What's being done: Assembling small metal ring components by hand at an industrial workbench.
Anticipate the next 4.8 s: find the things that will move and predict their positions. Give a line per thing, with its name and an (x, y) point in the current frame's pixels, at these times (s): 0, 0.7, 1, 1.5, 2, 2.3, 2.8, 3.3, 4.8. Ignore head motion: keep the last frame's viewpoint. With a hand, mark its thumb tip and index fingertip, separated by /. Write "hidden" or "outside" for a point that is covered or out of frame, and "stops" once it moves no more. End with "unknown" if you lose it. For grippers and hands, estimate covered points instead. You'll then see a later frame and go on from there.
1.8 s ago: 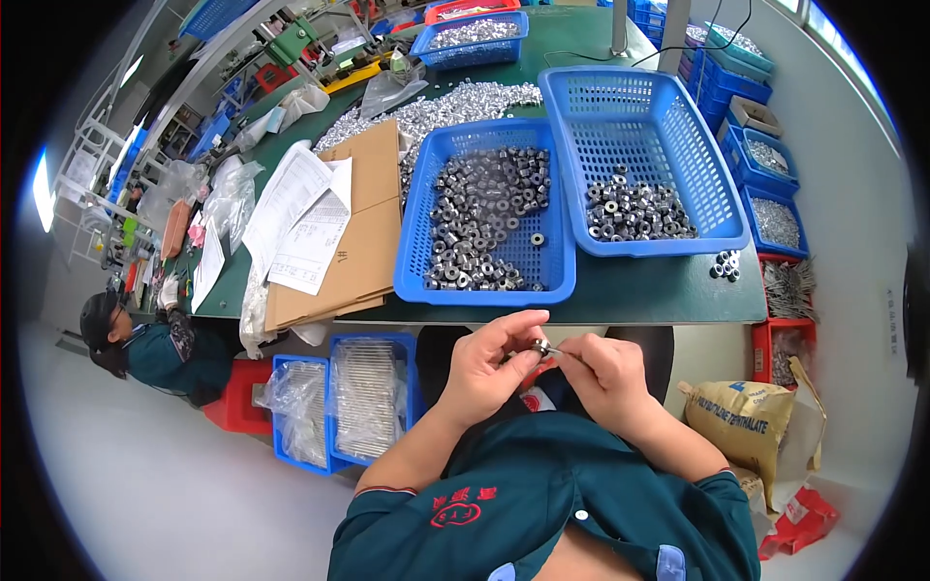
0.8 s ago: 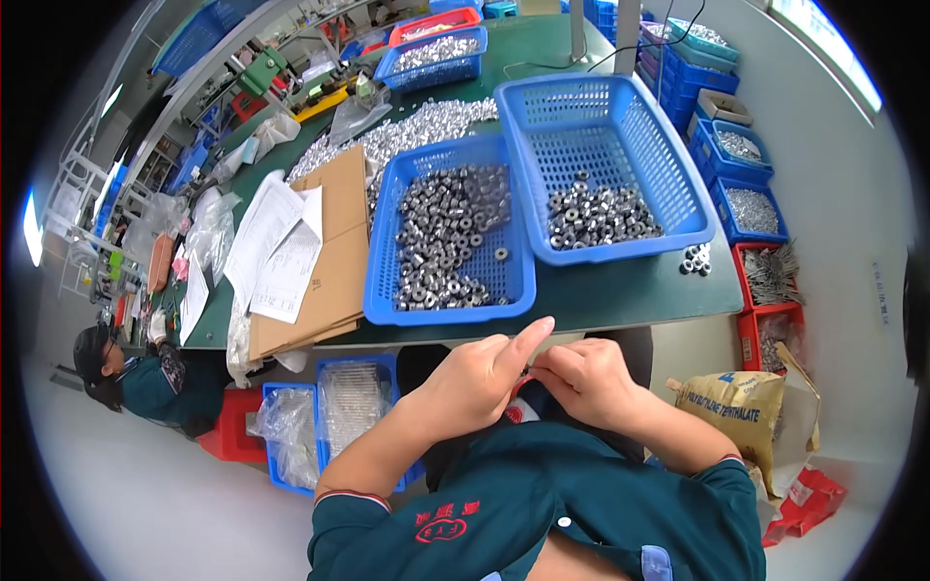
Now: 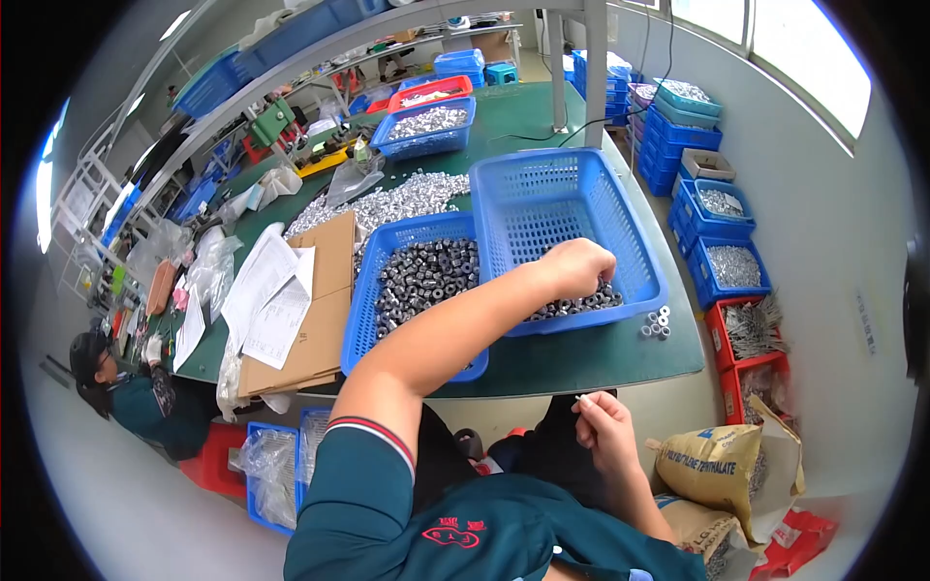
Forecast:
thin metal pin tool: (580, 398) (547, 420) (528, 423) (527, 427) (487, 425) (451, 440) (458, 454) (467, 448) (473, 445)
small metal ring: (466, 322) (466, 322) (465, 324) (442, 369) (408, 433) (397, 443) (421, 461) (429, 461) (434, 460)
left hand: (593, 280)/(602, 280) (469, 314)/(471, 306) (472, 330)/(476, 319) (445, 311)/(452, 297) (430, 427)/(436, 412) (410, 443)/(411, 431) (436, 460)/(440, 448) (451, 453)/(452, 442) (456, 449)/(457, 439)
right hand: (587, 398)/(581, 409) (552, 419)/(549, 429) (535, 424)/(532, 433) (528, 427)/(526, 434) (491, 427)/(494, 431) (457, 444)/(459, 437) (460, 459)/(460, 454) (471, 445)/(477, 452) (475, 438)/(476, 446)

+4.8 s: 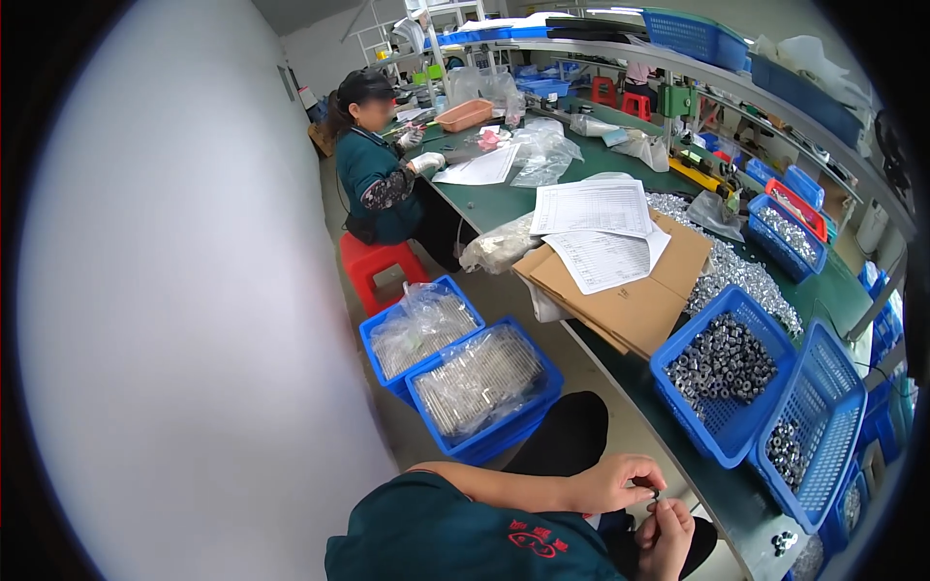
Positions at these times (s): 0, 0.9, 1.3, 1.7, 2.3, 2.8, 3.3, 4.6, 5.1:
small metal ring: hidden hidden hidden hidden hidden hidden (691, 431) (655, 490) (651, 485)
left hand: (648, 494)/(658, 488) (809, 436)/(815, 437) (781, 469)/(781, 472) (754, 379)/(756, 382) (698, 412)/(702, 402) (698, 407)/(703, 411) (680, 438)/(696, 424) (642, 493)/(676, 477) (638, 490)/(667, 481)
right hand: (665, 500)/(658, 505) (665, 524)/(664, 531) (674, 530)/(671, 536) (676, 529)/(678, 528) (674, 528)/(679, 527) (673, 529)/(677, 530) (662, 526)/(663, 529) (656, 507)/(662, 507) (655, 499)/(646, 509)

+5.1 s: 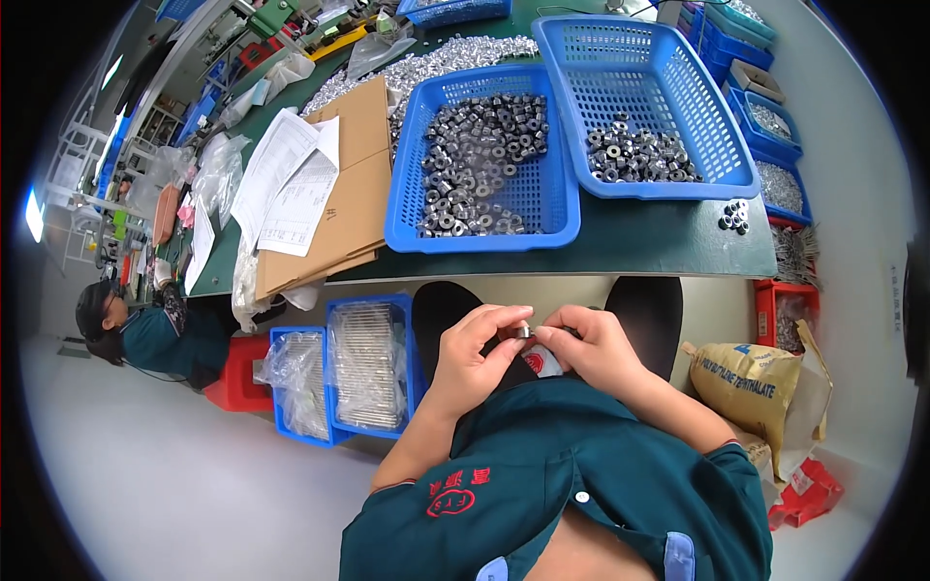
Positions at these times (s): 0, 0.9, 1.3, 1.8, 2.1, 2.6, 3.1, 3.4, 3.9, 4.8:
thin metal pin tool: (535, 334) (534, 329) (570, 316) (664, 260) hidden hidden hidden hidden hidden (542, 305)
small metal ring: (522, 330) (522, 322) (558, 310) (678, 152) hidden hidden hidden hidden hidden hidden
left hand: (519, 343)/(529, 313) (518, 336)/(517, 302) (554, 321)/(556, 294) (670, 161)/(678, 147) (662, 158)/(670, 159) (486, 141)/(490, 134) (504, 171)/(512, 170) (502, 174)/(511, 173) (502, 190)/(510, 179) (519, 315)/(514, 294)
right hand: (542, 334)/(548, 347) (538, 336)/(544, 338) (579, 312)/(571, 334) (659, 270)/(665, 267) (622, 304)/(627, 305) (623, 304)/(627, 304) (624, 303)/(627, 305) (625, 303)/(629, 307) (625, 302)/(630, 307) (546, 315)/(550, 307)

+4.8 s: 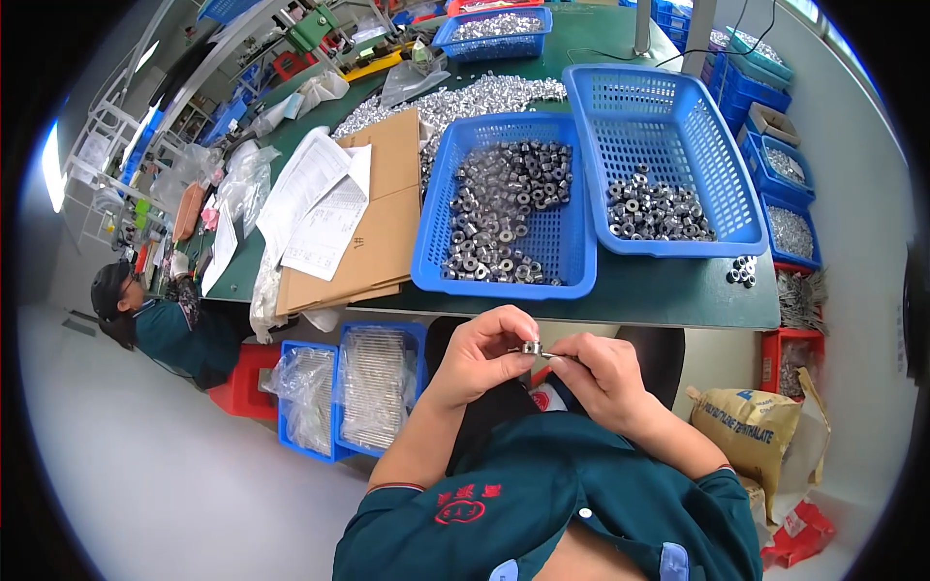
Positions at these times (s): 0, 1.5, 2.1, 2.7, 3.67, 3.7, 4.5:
thin metal pin tool: (552, 354) hidden hidden hidden hidden hidden (588, 349)
small metal ring: (532, 347) (544, 367) hidden hidden hidden hidden hidden
left hand: (530, 362)/(527, 342) (534, 371)/(544, 360) (617, 334)/(625, 322) (657, 196)/(664, 198) (512, 219)/(520, 217) (512, 219)/(519, 216) (504, 314)/(509, 289)
right hand: (556, 364)/(560, 357) (567, 379)/(572, 376) (643, 333)/(633, 350) (634, 350)/(638, 354) (642, 342)/(647, 346) (643, 342)/(648, 346) (592, 353)/(597, 348)

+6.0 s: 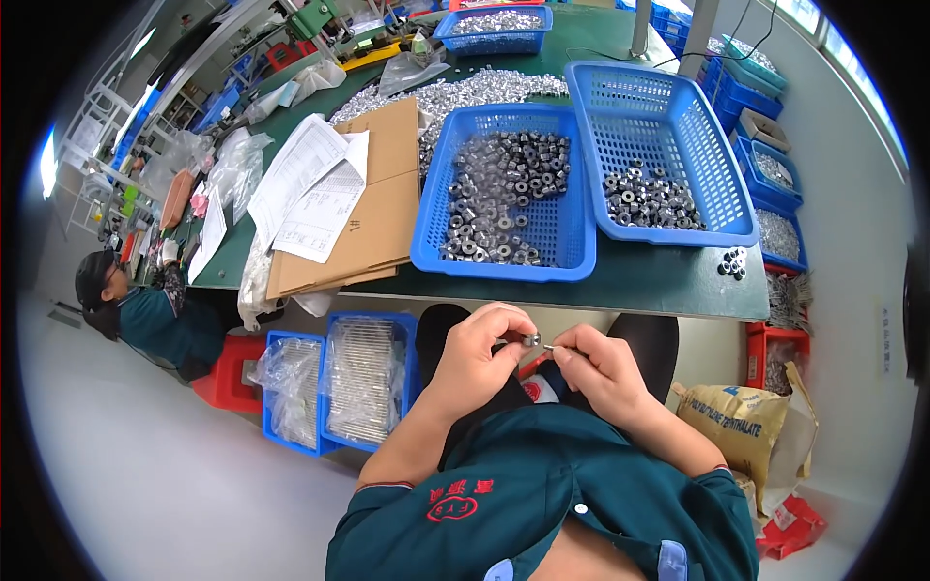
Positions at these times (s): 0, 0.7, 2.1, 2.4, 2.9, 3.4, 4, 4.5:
thin metal pin tool: (549, 347) (572, 324) (587, 354) (586, 356) (586, 327) (550, 330) (551, 333) (562, 342)
small metal ring: hidden hidden hidden hidden (539, 286) (535, 320) (540, 325) (547, 339)
left hand: (525, 344)/(528, 333) (549, 323)/(569, 313) (514, 225)/(514, 214) (518, 226)/(524, 214) (526, 290)/(537, 271) (523, 324)/(531, 304) (531, 329)/(532, 310) (539, 345)/(546, 318)
right hand: (558, 354)/(557, 356) (580, 324)/(572, 339) (593, 357)/(588, 366) (594, 358)/(588, 368) (593, 332)/(588, 336) (551, 334)/(557, 335) (563, 332)/(559, 352) (569, 345)/(569, 348)

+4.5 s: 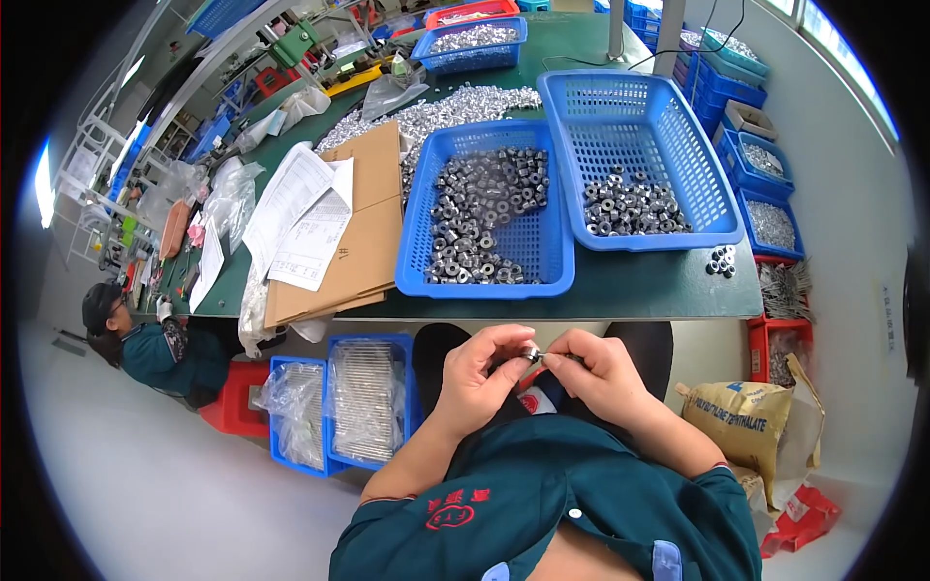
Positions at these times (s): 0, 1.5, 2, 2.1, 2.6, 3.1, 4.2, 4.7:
thin metal pin tool: (546, 356) hidden hidden hidden hidden hidden hidden (523, 354)
small metal ring: hidden hidden hidden hidden hidden hidden (501, 293) (495, 345)
left hand: (525, 360)/(529, 334) (558, 163)/(567, 155) (490, 225)/(488, 215) (489, 225)/(488, 215) (495, 226)/(498, 223) (487, 233)/(492, 231) (502, 309)/(500, 281) (481, 352)/(489, 330)
right hand: (553, 359)/(554, 362) (613, 351)/(617, 354) (607, 350)/(611, 352) (609, 351)/(614, 353) (608, 350)/(614, 354) (607, 353)/(614, 357) (590, 350)/(595, 349) (527, 359)/(528, 355)

